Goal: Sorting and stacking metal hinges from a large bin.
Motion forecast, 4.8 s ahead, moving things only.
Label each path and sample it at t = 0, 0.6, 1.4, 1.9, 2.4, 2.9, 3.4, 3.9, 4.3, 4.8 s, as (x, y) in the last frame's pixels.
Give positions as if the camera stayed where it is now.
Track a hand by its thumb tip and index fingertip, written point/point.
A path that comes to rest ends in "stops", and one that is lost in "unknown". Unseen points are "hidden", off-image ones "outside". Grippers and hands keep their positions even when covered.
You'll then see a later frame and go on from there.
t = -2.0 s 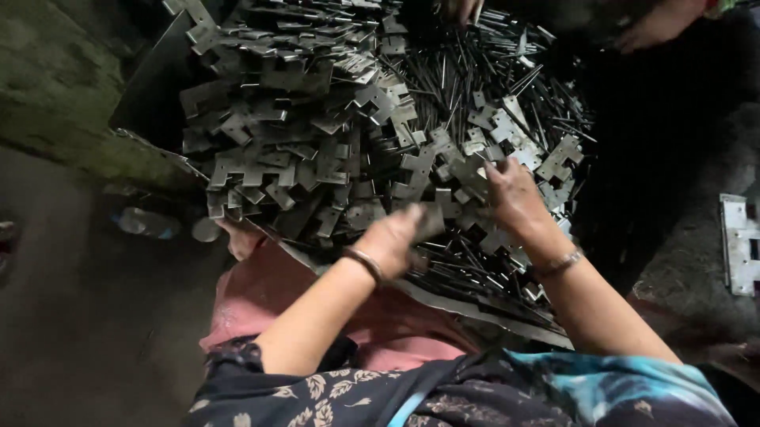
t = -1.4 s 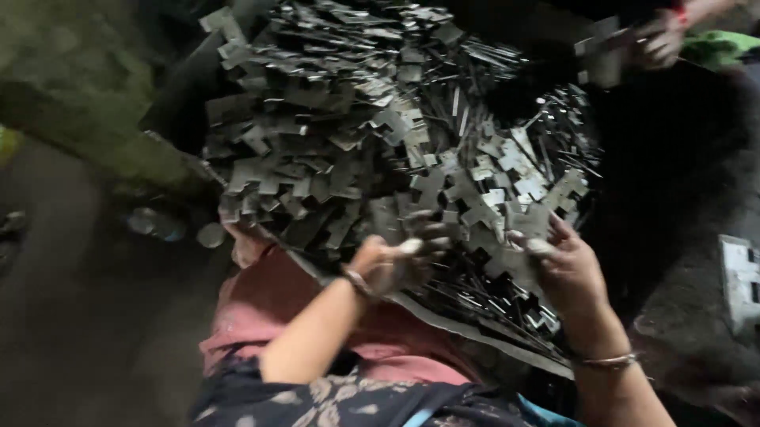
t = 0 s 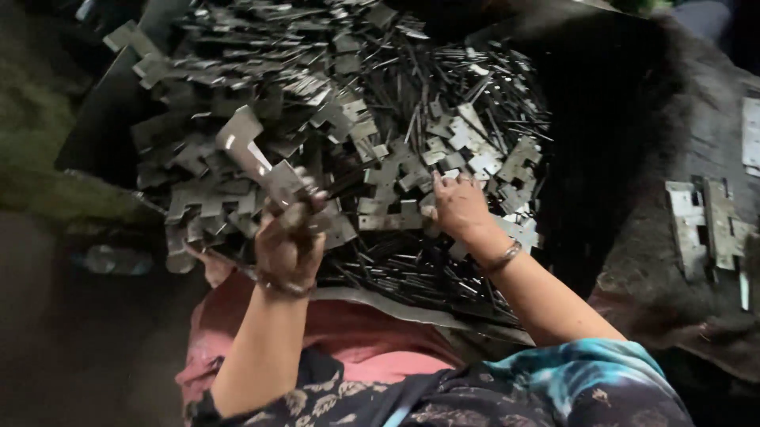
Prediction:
metal hinge leaf: (261, 160) (420, 265) (395, 244) (412, 240) hidden hidden hidden hidden hidden hidden
metal hinge: (437, 202) (504, 217) (414, 268) (428, 249) (425, 213) (554, 231) (719, 208) (715, 221) stops
metal hinge leaf: hidden hidden hidden hidden hidden hidden (220, 191) (284, 210) (323, 203) (439, 265)
metal hinge: hidden hidden hidden hidden hidden hidden hidden (466, 224) (512, 219) (529, 219)
left hand: (308, 208)/(296, 173) (419, 262)/(418, 255) (401, 235)/(414, 242) (421, 230)/(439, 230) (437, 238)/(433, 215) (311, 146)/(261, 120) (242, 194)/(190, 196) (288, 200)/(282, 193) (333, 228)/(337, 192) (439, 270)/(438, 267)
right hand: (427, 210)/(440, 178) (528, 237)/(516, 214) (414, 308)/(394, 271) (410, 290)/(408, 256) (444, 271)/(429, 236) (597, 258)/(581, 221) (697, 233)/(717, 195) (477, 245)/(477, 219) (523, 243)/(516, 222) (539, 233)/(529, 218)

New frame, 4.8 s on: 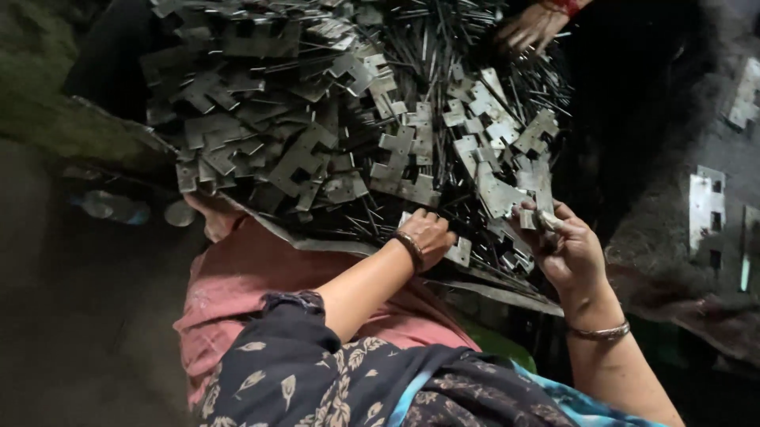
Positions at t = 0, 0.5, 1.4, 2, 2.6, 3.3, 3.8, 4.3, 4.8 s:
metal hinge leaf: (439, 241) (438, 251) (386, 227) hidden hidden hidden hidden hidden hidden
metal hinge: (538, 199) (495, 200) (474, 223) (538, 222) (747, 190) (709, 223) (709, 223) hidden hidden
metal hinge leaf: hidden hidden hidden hidden hidden (282, 184) (368, 220) (360, 190) (380, 191)
metal hinge: hidden hidden hidden hidden hidden (475, 158) (500, 174) (548, 192) (427, 191)
left hand: (439, 246)/(438, 242) (430, 252)/(432, 247) (406, 240)/(417, 205) (363, 185)/(339, 157) (321, 183)/(303, 140) (305, 187)/(295, 160) (370, 226)/(375, 222) (381, 182)/(385, 174) (398, 213)/(374, 175)
right hand: (545, 215)/(536, 200) (518, 215)/(502, 198) (474, 233)/(458, 214) (527, 241)/(517, 200) (740, 213)/outside (485, 172)/(484, 148) (517, 168)/(514, 157) (544, 188)/(544, 159) (446, 219)/(442, 183)

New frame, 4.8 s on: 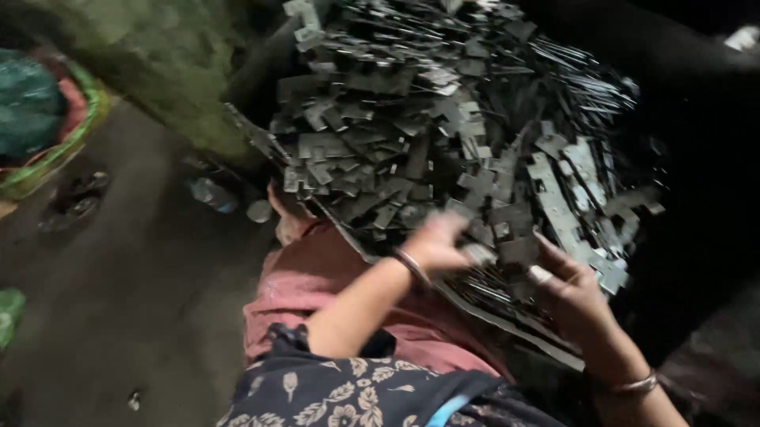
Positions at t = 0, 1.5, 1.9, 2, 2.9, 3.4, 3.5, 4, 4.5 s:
metal hinge leaf: (468, 228) (435, 186) (443, 200) (445, 204) (460, 230) hidden hidden hidden hidden
metal hinge: (514, 240) hidden hidden hidden (583, 254) (713, 279) outside outside hidden
left hand: (482, 253)/(464, 212) (380, 209)/(384, 195) (285, 221)/(282, 203) (357, 196)/(356, 178) (482, 228)/(490, 216) (445, 228)/(430, 205) (422, 216)/(411, 195) (408, 218)/(401, 207) (424, 221)/(414, 199)
right hand: (527, 270)/(531, 235) (528, 221)/(518, 203) (563, 212)/(553, 205) (583, 227)/(573, 219) (595, 251)/(588, 229) (708, 298)/(703, 270) outside (564, 251)/(572, 229) (555, 271)/(544, 278)

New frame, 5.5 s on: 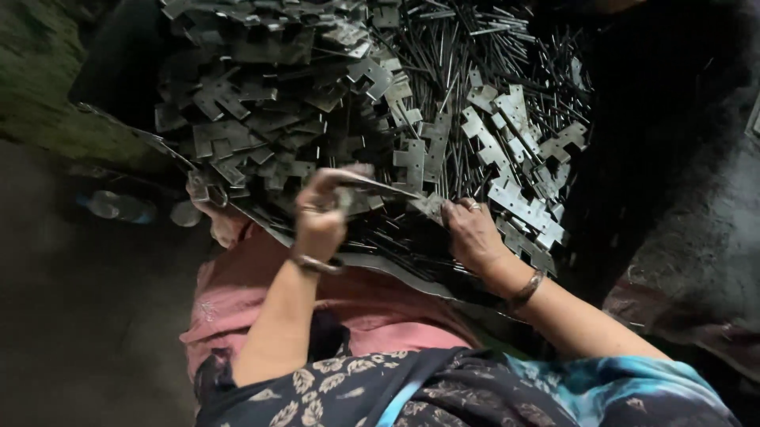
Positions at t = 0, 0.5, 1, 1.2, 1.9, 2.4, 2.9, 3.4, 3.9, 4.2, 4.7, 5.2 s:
metal hinge leaf: (362, 190) (375, 230) hidden hidden hidden hidden hidden hidden hidden hidden hidden hidden
metal hinge: (432, 209) (440, 195) (572, 209) outside (740, 212) hidden hidden hidden hidden hidden hidden hidden
metal hinge leaf: hidden hidden hidden hidden (296, 203) (337, 187) (232, 228) (264, 235) (398, 225) hidden hidden hidden
metal hinge: hidden hidden hidden hidden (496, 194) (512, 176) (383, 215) (403, 216) (419, 242) (486, 222) (620, 207) (720, 217)
left hand: (352, 188)/(355, 177) (351, 189)/(376, 184) (371, 230)/(360, 196) (318, 223)/(315, 195) (312, 216)/(312, 204) (328, 169)/(337, 169) (211, 206)/(223, 171) (249, 206)/(256, 186) (405, 222)/(424, 220) (437, 243)/(422, 201) (340, 210)/(338, 202) (401, 222)/(407, 218)
right hand: (459, 231)/(446, 203) (433, 203)/(428, 185) (585, 225)/(567, 191) outside (493, 207)/(494, 185) (509, 180)/(514, 153) (410, 237)/(392, 206) (417, 241)/(411, 216) (429, 270)/(420, 228) (502, 242)/(487, 209) (638, 226)/(646, 196) (559, 192)/(568, 174)

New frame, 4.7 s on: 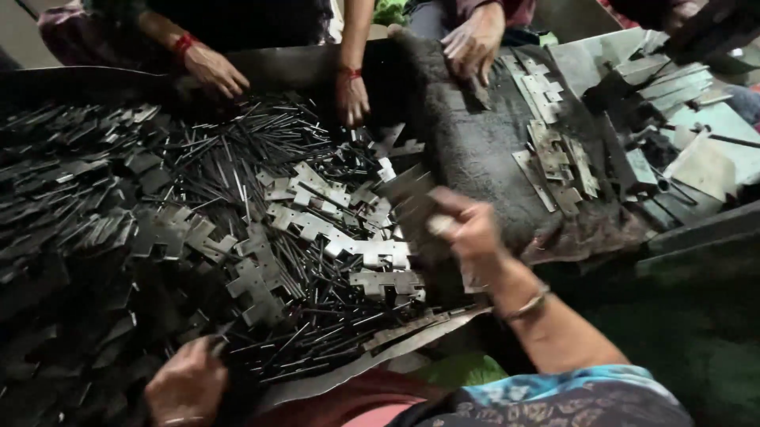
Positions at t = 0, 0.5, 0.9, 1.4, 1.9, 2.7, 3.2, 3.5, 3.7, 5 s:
metal hinge: (416, 211) (481, 176) hidden hidden hidden hidden hidden hidden hidden hidden
metal hinge leaf: hidden hidden (64, 367) (203, 358) (196, 361) hidden hidden hidden hidden hidden
metal hinge: hidden hidden hidden (319, 248) (291, 289) (315, 287) (466, 162) (472, 183) (472, 183) hidden
metal hinge leaf: hidden hidden hidden hidden hidden hidden hidden (168, 372) (255, 324) (278, 326)
metal hinge: hidden hidden hidden hidden hidden hidden hidden (308, 219) (299, 205) (314, 329)
left hand: (208, 358)/(202, 351) (258, 338)/(263, 329) (141, 395)/(80, 333) (217, 350)/(218, 347) (197, 340)/(207, 328) (310, 333)/(291, 295) (264, 342)/(257, 331) (180, 351)/(176, 327) (264, 332)/(257, 312) (288, 314)/(304, 306)
right hand: (432, 218)/(423, 194) (381, 219)/(379, 202) (337, 249)/(340, 221) (345, 250)/(336, 231) (331, 283)/(314, 262) (355, 295)/(334, 265) (453, 187)/(449, 153) (327, 238)/(313, 223) (331, 221)/(305, 213) (332, 346)/(294, 336)

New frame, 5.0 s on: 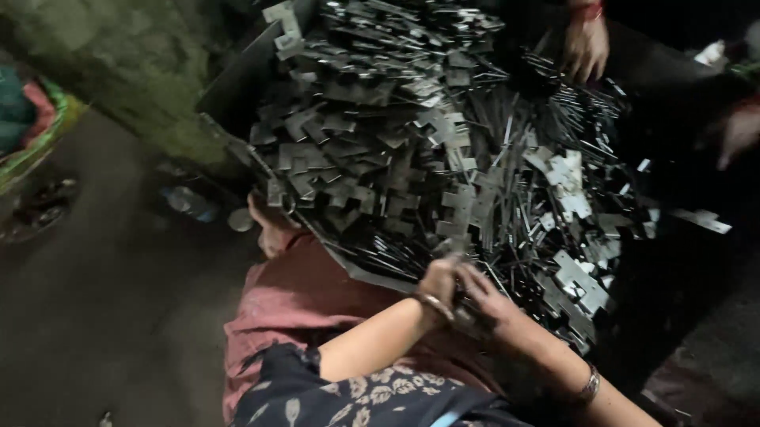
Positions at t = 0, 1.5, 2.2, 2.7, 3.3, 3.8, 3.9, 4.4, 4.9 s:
metal hinge: (463, 285) outside hidden hidden hidden hidden hidden hidden hidden
metal hinge leaf: hidden (376, 230) (429, 263) (391, 237) (446, 253) hidden hidden hidden hidden
metal hinge: hidden hidden (560, 301) (545, 268) (461, 272) (630, 270) outside outside outside
left hand: (465, 258)/(473, 262) (384, 235)/(385, 223) (444, 264)/(446, 258) (413, 244)/(425, 223) (451, 248)/(463, 254) (402, 228)/(411, 183) (391, 222)/(405, 176) (396, 234)/(416, 210) (401, 204)/(415, 180)
right hand: (480, 312)/(460, 277) (525, 305)/(537, 298) (598, 302)/(599, 278) (555, 293)/(550, 268) (475, 309)/(459, 260) (629, 304)/(637, 270) (733, 325)/(759, 297) (561, 292)/(565, 260) (574, 305)/(577, 293)

